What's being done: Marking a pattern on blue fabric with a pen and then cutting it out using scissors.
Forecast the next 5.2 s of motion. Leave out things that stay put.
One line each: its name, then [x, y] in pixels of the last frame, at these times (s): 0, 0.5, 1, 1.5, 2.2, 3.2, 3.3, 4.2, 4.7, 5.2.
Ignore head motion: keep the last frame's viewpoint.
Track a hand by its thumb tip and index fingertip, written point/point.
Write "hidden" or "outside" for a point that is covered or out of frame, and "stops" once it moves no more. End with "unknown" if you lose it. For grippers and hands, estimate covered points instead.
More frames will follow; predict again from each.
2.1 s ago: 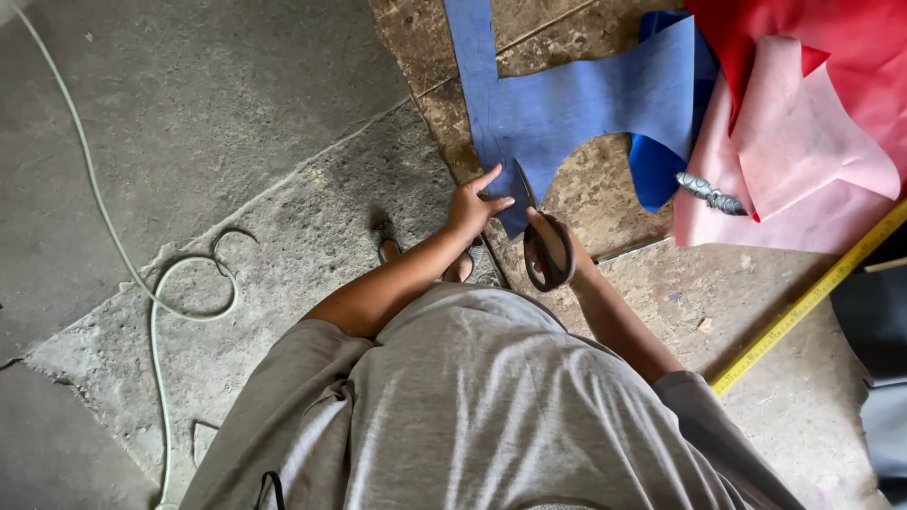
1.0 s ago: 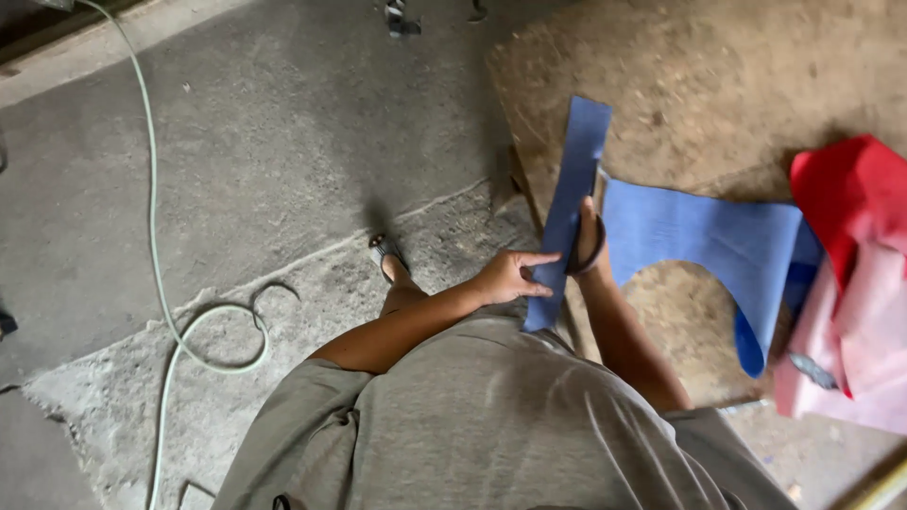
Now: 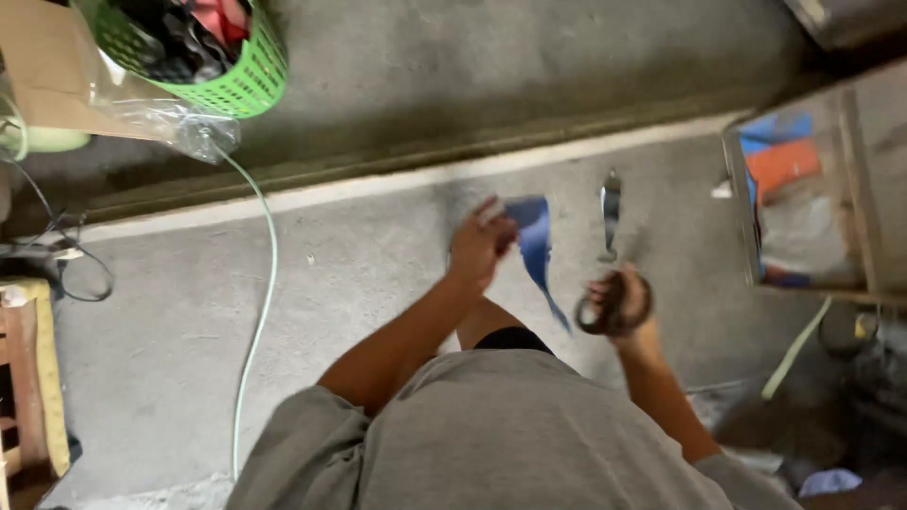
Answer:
large dark-handled scissors: [614, 290] outside outside outside outside outside outside outside outside outside
blue fabric strip with marked pattern: [534, 248] outside outside outside outside outside outside outside outside outside
left hand: [515, 228]/[502, 208] outside outside outside outside outside outside outside outside outside
right hand: [630, 258]/[602, 273] outside outside outside outside outside outside outside outside outside

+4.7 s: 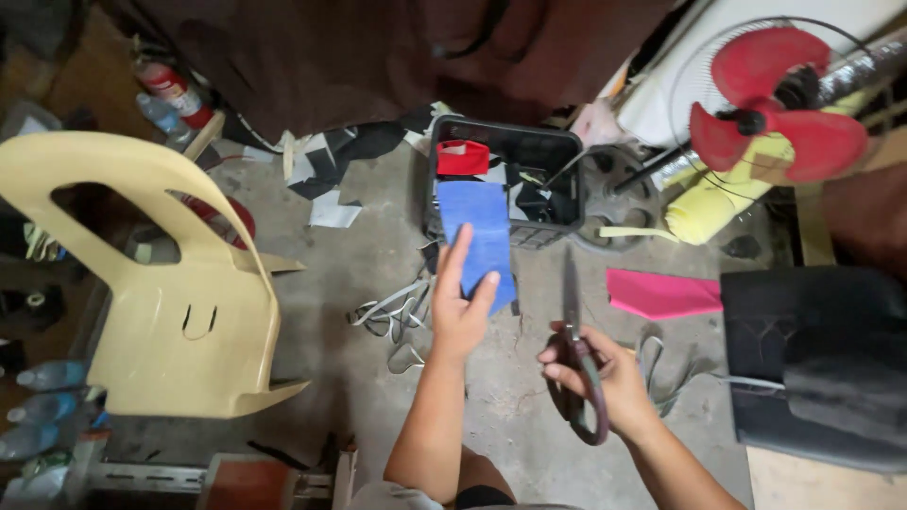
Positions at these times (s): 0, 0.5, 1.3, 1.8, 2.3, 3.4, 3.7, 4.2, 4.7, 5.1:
large dark-handled scissors: [574, 340] outside outside outside hidden hidden hidden hidden hidden hidden
blue fabric strip with marked pattern: [478, 241] outside outside hidden hidden hidden hidden hidden hidden hidden
left hand: [492, 276]/[467, 232] outside outside unknown
right hand: [546, 371]/[551, 332] outside outside outside unknown

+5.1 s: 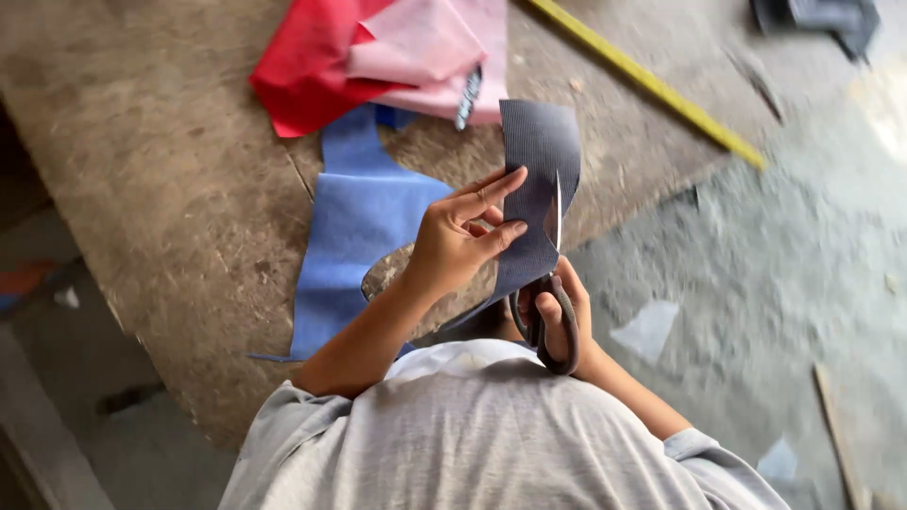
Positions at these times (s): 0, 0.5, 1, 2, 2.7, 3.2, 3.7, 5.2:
large dark-handled scissors: [553, 272] [586, 156] [538, 162] [542, 124] [504, 206] [513, 205] [514, 216] [525, 220]
blue fabric strip with marked pattern: [537, 184] [547, 99] [501, 133] [500, 200] [392, 112] [436, 128] [421, 121] [459, 135]
left hand: [522, 226]/[520, 172] [540, 156]/[532, 98] [503, 180]/[492, 124] [481, 223]/[486, 199] [420, 127]/[347, 88] [458, 149]/[393, 92] [434, 148]/[375, 92] [453, 169]/[454, 107]
right hand: [545, 297]/[529, 276] [587, 182]/[564, 169] [535, 182]/[521, 177] [531, 155]/[509, 114] [500, 231]/[483, 208] [504, 236]/[488, 201] [509, 244]/[499, 221] [521, 253]/[505, 222]

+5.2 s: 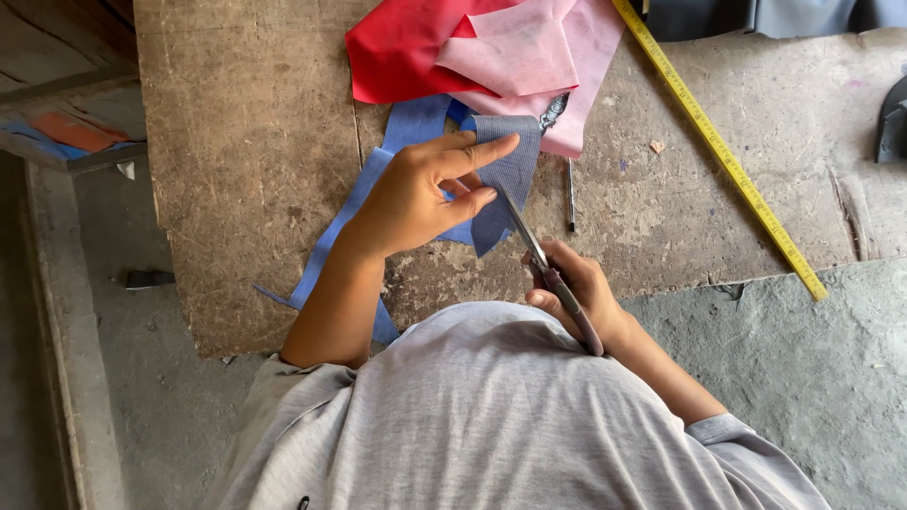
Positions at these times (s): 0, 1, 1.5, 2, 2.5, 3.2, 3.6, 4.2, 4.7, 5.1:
large dark-handled scissors: [543, 266] [540, 254] [545, 246] [550, 254] [543, 237] [545, 239] [543, 239] [540, 241] [549, 235] [551, 231]
blue fabric strip with marked pattern: [507, 167] [511, 146] [510, 143] [516, 155] [503, 117] [501, 121] [501, 133] [512, 132] [517, 113] [523, 121]
left hand: [490, 196]/[512, 140] [524, 183]/[485, 132] [509, 183]/[494, 117] [508, 200]/[516, 131] [498, 170]/[483, 83] [499, 195]/[487, 95] [505, 200]/[481, 84] [503, 183]/[490, 99] [522, 185]/[499, 97] [521, 206]/[515, 106]
right hand: [526, 297]/[525, 260] [528, 265]/[501, 252] [531, 286]/[521, 240] [538, 297]/[529, 241] [530, 277]/[516, 233] [533, 273]/[525, 232] [529, 276]/[522, 241] [525, 281]/[520, 236] [535, 274]/[525, 241] [533, 262]/[529, 228]

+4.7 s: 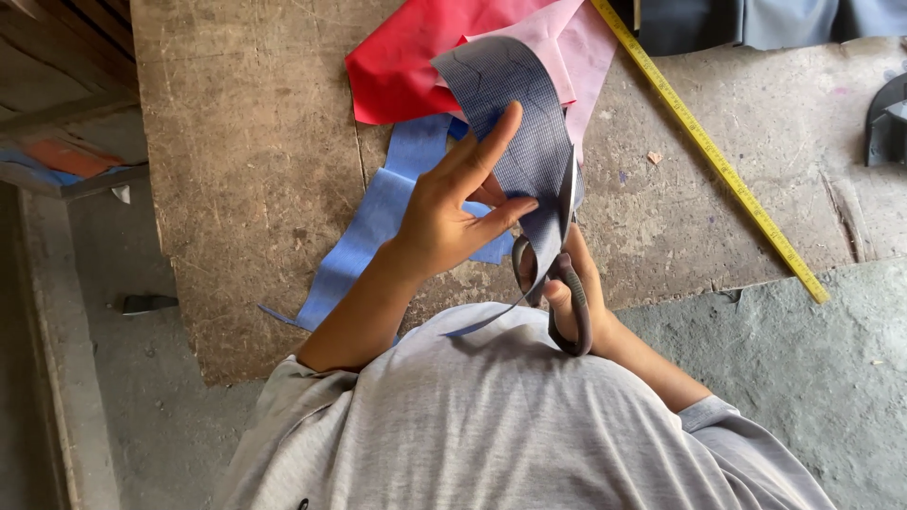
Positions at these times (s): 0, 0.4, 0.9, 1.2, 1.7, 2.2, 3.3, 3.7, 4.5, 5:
large dark-handled scissors: [561, 252] [562, 247] [568, 246] [565, 252] [565, 248] [567, 252] [570, 242] [573, 240] [592, 221] [572, 240]
blue fabric strip with marked pattern: [527, 135] [533, 142] [551, 134] [548, 126] [542, 108] [542, 135] [564, 149] [561, 149] [561, 189] [510, 231]
left hand: [533, 203]/[511, 121] [532, 223]/[527, 129] [534, 198]/[534, 122] [516, 204]/[530, 123] [528, 178]/[529, 129] [546, 184]/[527, 141] [550, 194]/[540, 150] [550, 194]/[533, 150] [533, 220]/[542, 178] [514, 211]/[492, 121]
right hand: [551, 292]/[536, 257] [547, 279]/[538, 244] [554, 281]/[545, 234] [551, 289]/[540, 249] [550, 289]/[539, 246] [553, 268]/[535, 240] [560, 280]/[544, 191] [566, 269]/[548, 202] [573, 258]/[567, 218] [542, 273]/[544, 226]

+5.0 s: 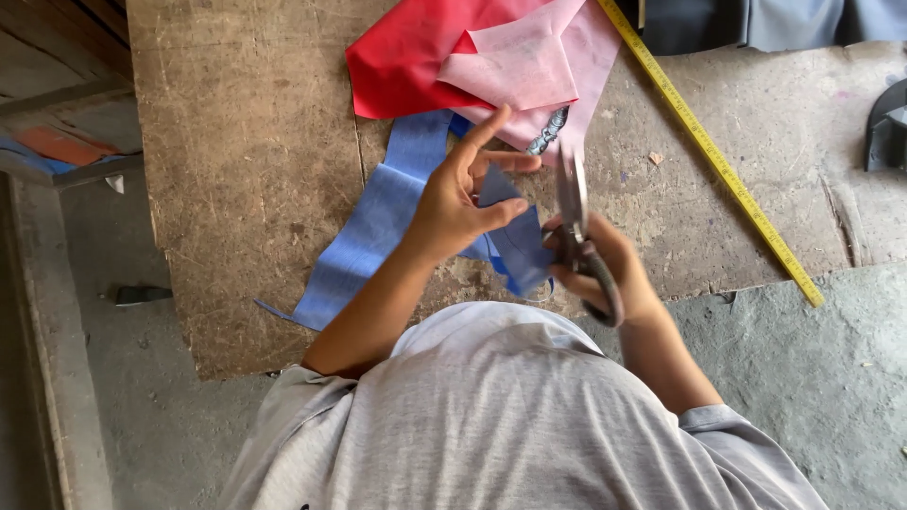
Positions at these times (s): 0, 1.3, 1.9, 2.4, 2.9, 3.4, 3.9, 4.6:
large dark-handled scissors: [578, 241] [526, 251] [534, 256] [541, 253] [546, 256] [556, 257] stops
blue fabric strip with marked pattern: [516, 231] [474, 137] [483, 143] [518, 150] [524, 165] [536, 151] [533, 154] [531, 157]
left hand: [521, 211]/[501, 119] [482, 166]/[461, 116] [492, 174]/[467, 107] [516, 209]/[509, 119] [509, 223]/[529, 132] [528, 175]/[527, 123] [540, 176]/[524, 132] [519, 200]/[530, 136]
right hand: [546, 274]/[550, 226] [511, 282]/[511, 242] [519, 285]/[516, 252] [528, 284]/[521, 249] [530, 291]/[522, 256] [538, 277]/[524, 251] [537, 270]/[517, 238] [540, 297]/[534, 254]

